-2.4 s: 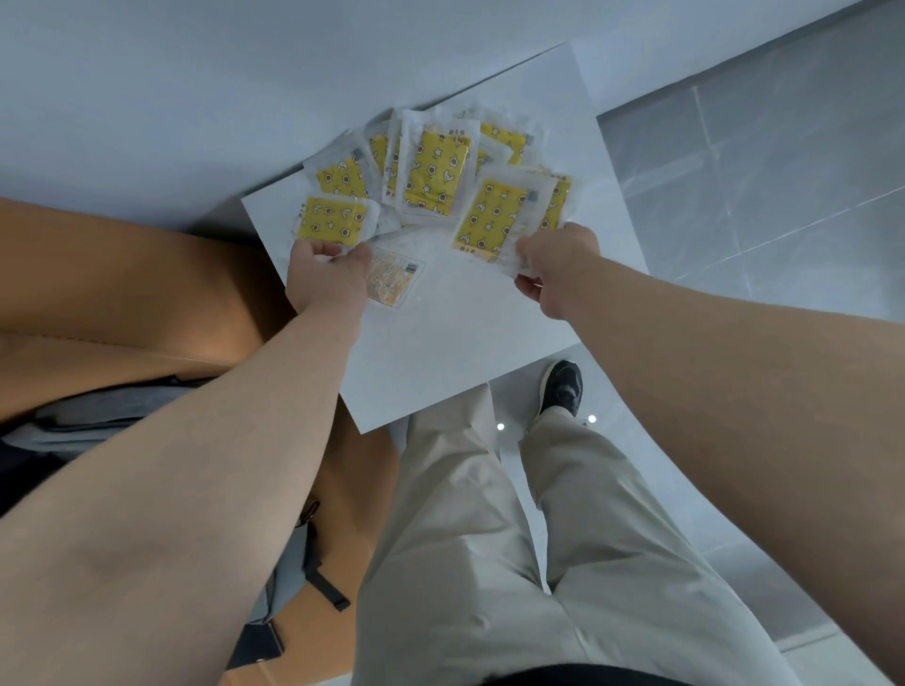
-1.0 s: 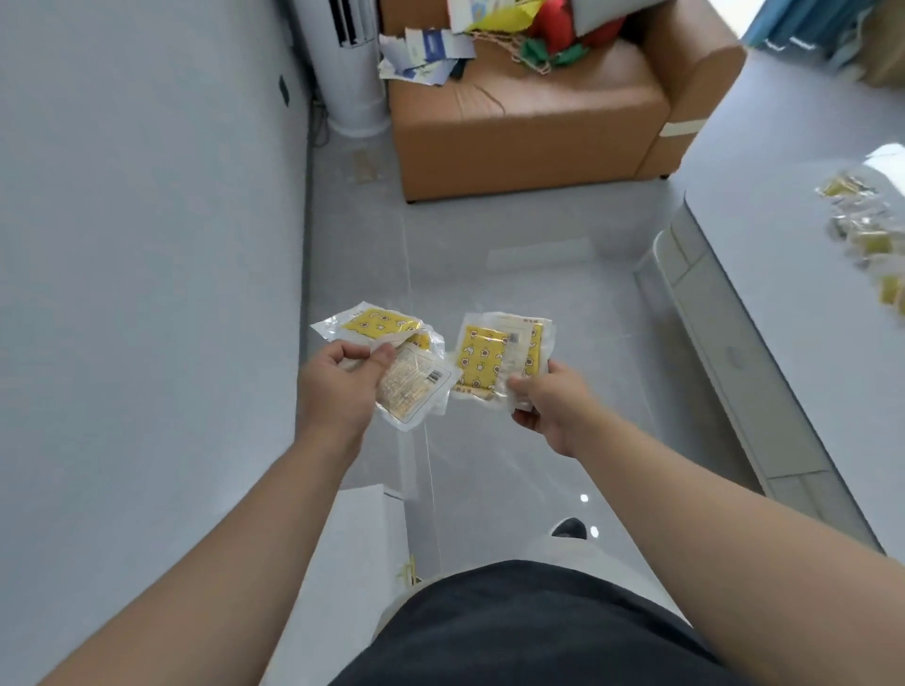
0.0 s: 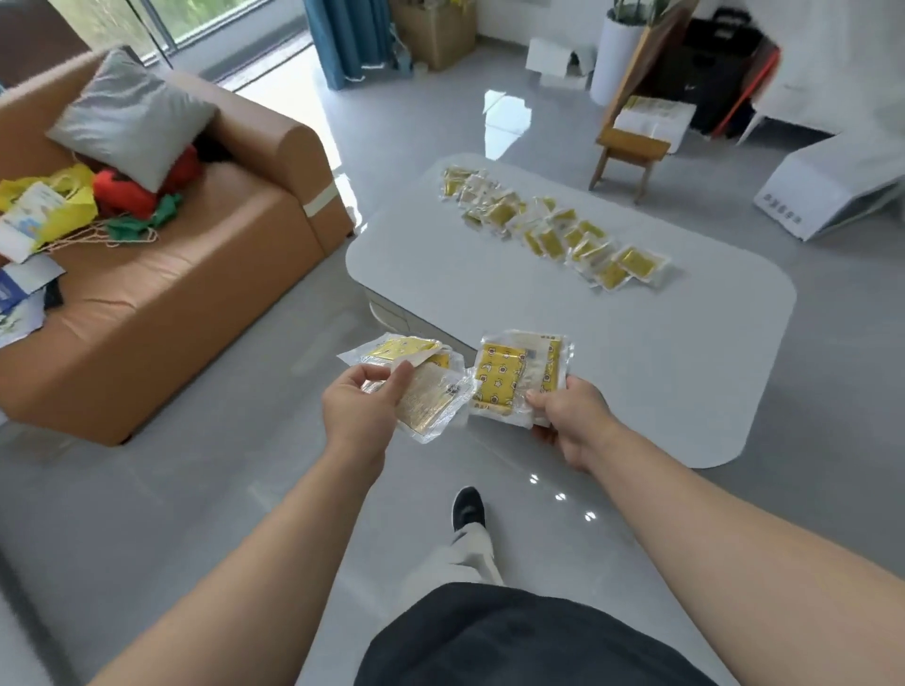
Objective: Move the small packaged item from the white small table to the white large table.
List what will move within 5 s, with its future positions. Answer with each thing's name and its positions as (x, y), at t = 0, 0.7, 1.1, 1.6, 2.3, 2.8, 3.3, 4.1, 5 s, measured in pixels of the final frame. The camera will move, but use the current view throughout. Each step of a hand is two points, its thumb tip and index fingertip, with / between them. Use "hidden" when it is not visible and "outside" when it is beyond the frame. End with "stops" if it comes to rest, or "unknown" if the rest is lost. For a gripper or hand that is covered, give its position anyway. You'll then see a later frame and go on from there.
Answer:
bunch of yellow packets: (416, 379) (590, 233) (668, 230) (666, 258) (653, 273) stops
bunch of yellow packets: (519, 376) (655, 286) (713, 278) (695, 275) (682, 282) stops
left hand: (410, 363)/(395, 379) (584, 196)/(580, 225) (669, 225)/(661, 225) (666, 258)/(662, 255) (655, 277)/(642, 274) (660, 247)/(649, 244) (597, 274)/(591, 274) outside outside
right hand: (526, 399)/(525, 382) (656, 305)/(660, 297) (730, 286)/(727, 283) (706, 276)/(707, 272) (691, 282)/(704, 267) (714, 275)/(713, 261) (629, 282)/(626, 277) outside outside

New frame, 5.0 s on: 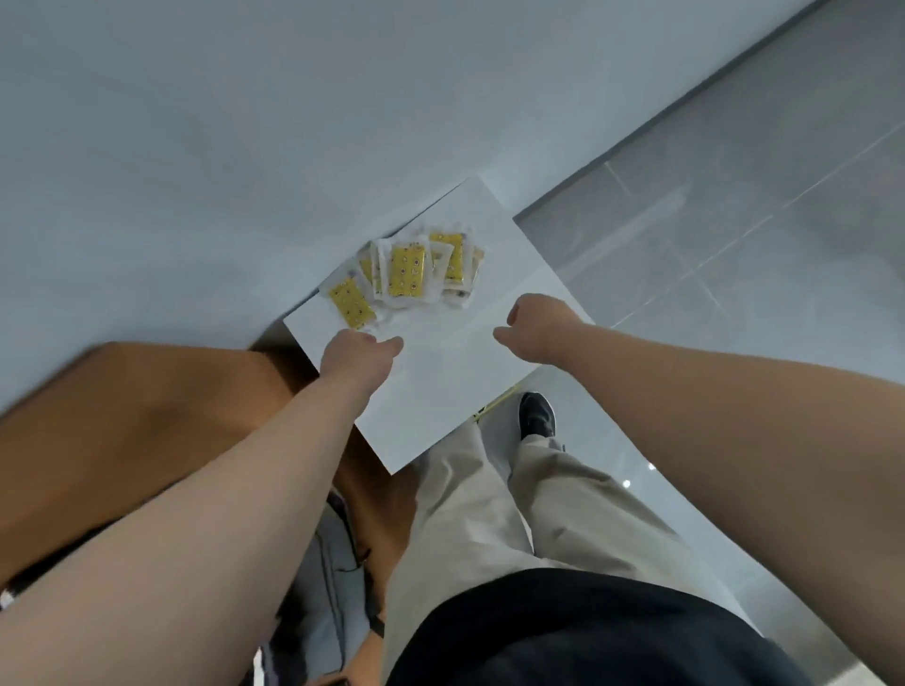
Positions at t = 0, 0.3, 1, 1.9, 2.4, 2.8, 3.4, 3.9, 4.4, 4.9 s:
bunch of yellow packets: (385, 279) (385, 279) (384, 282) (387, 288) (374, 296) (372, 285) (825, 270) outside outside outside
bunch of yellow packets: (452, 262) (452, 262) (439, 258) (474, 291) (476, 301) (524, 286) outside outside outside outside
left hand: (398, 338)/(379, 347) (401, 276)/(348, 299) (392, 280)/(339, 287) (389, 288)/(379, 294) (371, 300)/(376, 298) (359, 285)/(377, 275) (817, 262)/(832, 271) outside outside outside
right hand: (502, 328)/(521, 339) (456, 284)/(465, 287) (433, 264)/(443, 272) (474, 303)/(481, 294) (472, 313)/(479, 306) (519, 305)/(524, 293) outside outside outside outside

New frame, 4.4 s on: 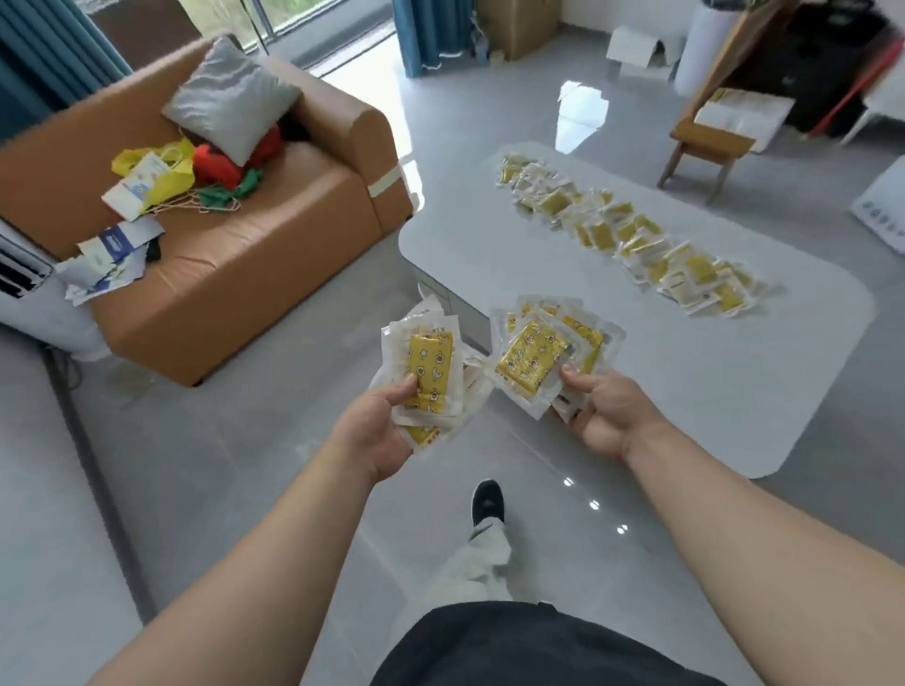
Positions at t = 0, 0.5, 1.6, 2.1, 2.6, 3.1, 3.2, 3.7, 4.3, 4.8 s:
bunch of yellow packets: (428, 372) (593, 252) (723, 284) (730, 290) (720, 301) stops
bunch of yellow packets: (552, 354) (707, 287) (767, 279) (763, 283) (765, 293) stops
left hand: (420, 386)/(433, 372) (580, 255)/(592, 259) (726, 281)/(708, 289) (735, 291)/(691, 276) (737, 264)/(697, 259) (791, 287)/(762, 297) (813, 285)/(782, 295) outside outside outside
right hand: (555, 376)/(548, 363) (703, 307)/(711, 302) (768, 284)/(774, 285) (761, 289)/(795, 292) (793, 278)/(803, 292) (844, 293)/(849, 316) (878, 288)/(894, 312) outside outside outside

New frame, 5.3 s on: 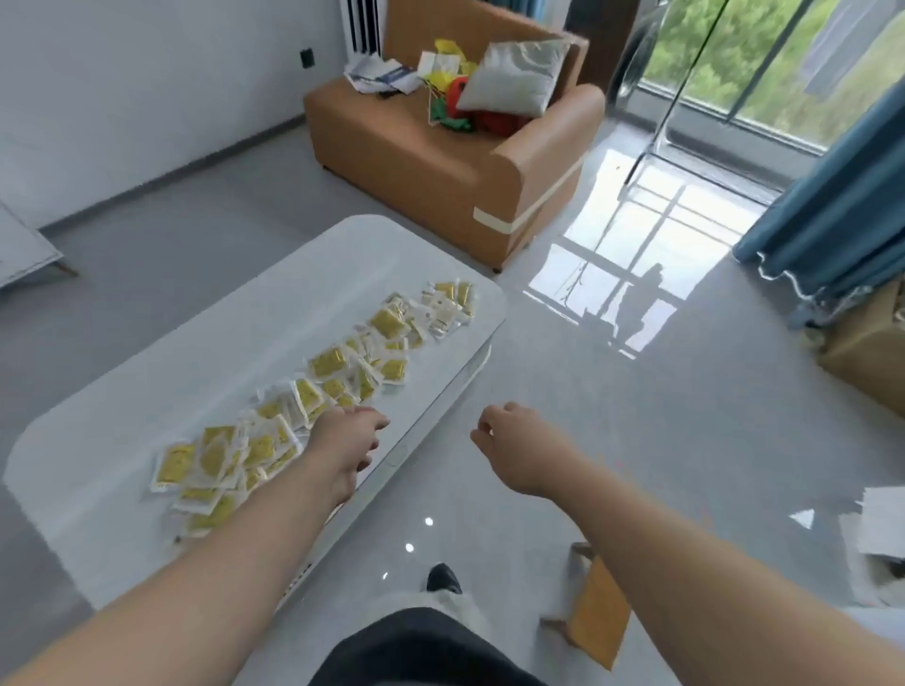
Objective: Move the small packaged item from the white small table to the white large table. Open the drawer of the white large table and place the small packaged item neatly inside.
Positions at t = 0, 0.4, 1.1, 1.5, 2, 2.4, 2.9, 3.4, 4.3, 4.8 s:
white drawer: (410, 441) (410, 441) (410, 441) (410, 441) (410, 441) (410, 441) (411, 455) (405, 458) (409, 475) (406, 475)
left hand: (385, 420)/(382, 416) (392, 381)/(386, 378) (422, 451)/(413, 457) (409, 467)/(400, 465) (415, 471)/(399, 462) (415, 471)/(395, 452) (428, 469)/(418, 466) (415, 466)/(407, 478) (432, 477)/(427, 497) (453, 349)/(436, 340)
right hand: (478, 427)/(487, 433) (472, 358)/(476, 366) (440, 427)/(438, 427) (428, 444)/(425, 444) (436, 455)/(418, 444) (427, 459)/(404, 446) (439, 458)/(429, 455) (435, 425)/(452, 426) (460, 442)/(472, 444) (450, 315)/(456, 299)

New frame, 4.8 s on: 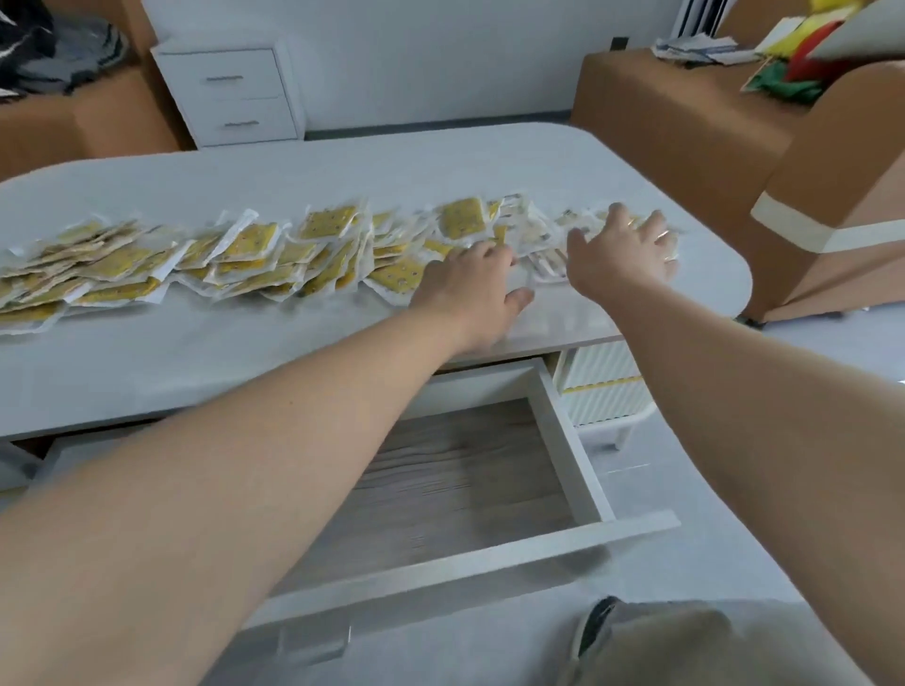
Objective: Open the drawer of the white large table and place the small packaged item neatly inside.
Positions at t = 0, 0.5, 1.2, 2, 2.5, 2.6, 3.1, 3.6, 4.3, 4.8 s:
pile of yellow packets: (332, 255) (386, 258) (277, 277) (241, 247) (207, 260) (212, 262) (260, 285) (282, 295) stops
yellow packet in clear wrapper: hidden hidden hidden hidden hidden hidden (55, 403) (55, 403) (110, 409) (90, 420)
yellow packet in clear wrapper: hidden hidden hidden hidden hidden hidden (123, 384) (123, 384) (146, 379) (187, 401)
left hand: (531, 286)/(509, 260) (523, 259)/(513, 228) (342, 320)/(374, 296) (6, 216)/(4, 222) (42, 252)/(62, 263) (44, 263)/(59, 278) (138, 289)/(124, 296) (131, 297)/(130, 307) (97, 423)/(99, 429) (81, 446)/(67, 444)
right hand: (580, 235)/(617, 221) (555, 241)/(578, 229) (454, 292)/(459, 293) (3, 264)/(34, 222) (7, 305)/(71, 251) (10, 316)/(70, 256) (176, 325)/(190, 257) (241, 338)/(266, 307) (193, 410)/(198, 428) (254, 398)/(253, 392)

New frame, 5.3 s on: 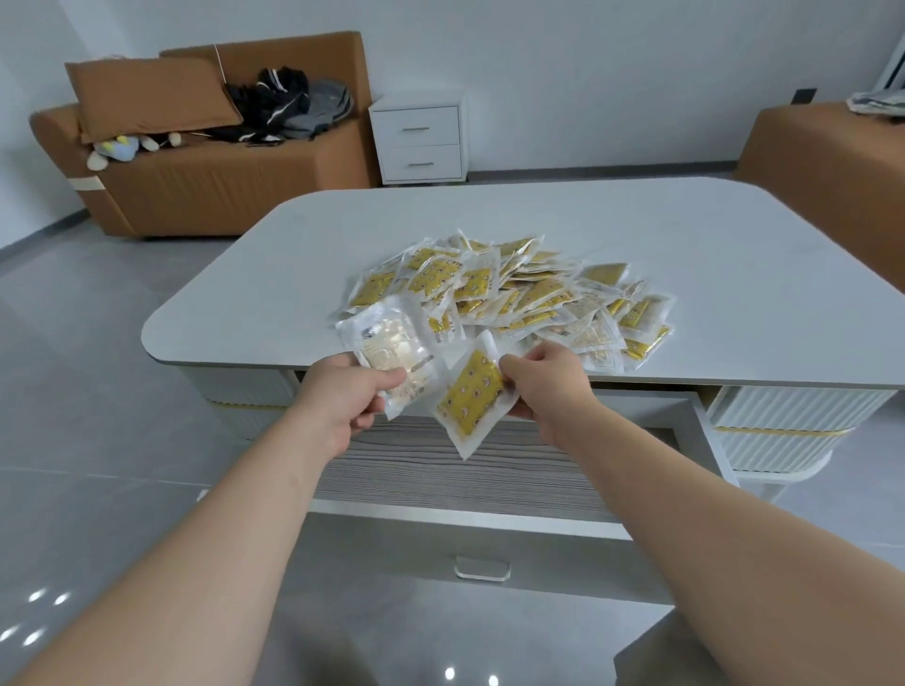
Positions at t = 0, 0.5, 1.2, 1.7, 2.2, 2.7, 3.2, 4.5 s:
yellow packet in clear wrapper: (392, 351) (511, 441) (534, 473) (543, 461) (548, 469) (629, 496) (625, 505) (617, 496)
yellow packet in clear wrapper: (474, 393) (586, 446) (634, 484) (661, 513) (667, 511) (678, 510) stops
yellow packet in clear wrapper: hidden (580, 334) (580, 334) (580, 334) (580, 334) (580, 334) (580, 334) (590, 306)
left hand: (405, 377)/(390, 371) (471, 443)/(516, 414) (530, 469)/(545, 423) (537, 445)/(546, 422) (542, 453)/(546, 435) (621, 480)/(618, 456) (630, 486)/(618, 443) (516, 347)/(523, 322)
right hand: (506, 369)/(521, 369) (610, 410)/(573, 428) (637, 471)/(603, 433) (644, 491)/(649, 475) (669, 475)/(644, 449) (700, 451)/(690, 448) (694, 445)/(698, 443) (625, 323)/(604, 319)

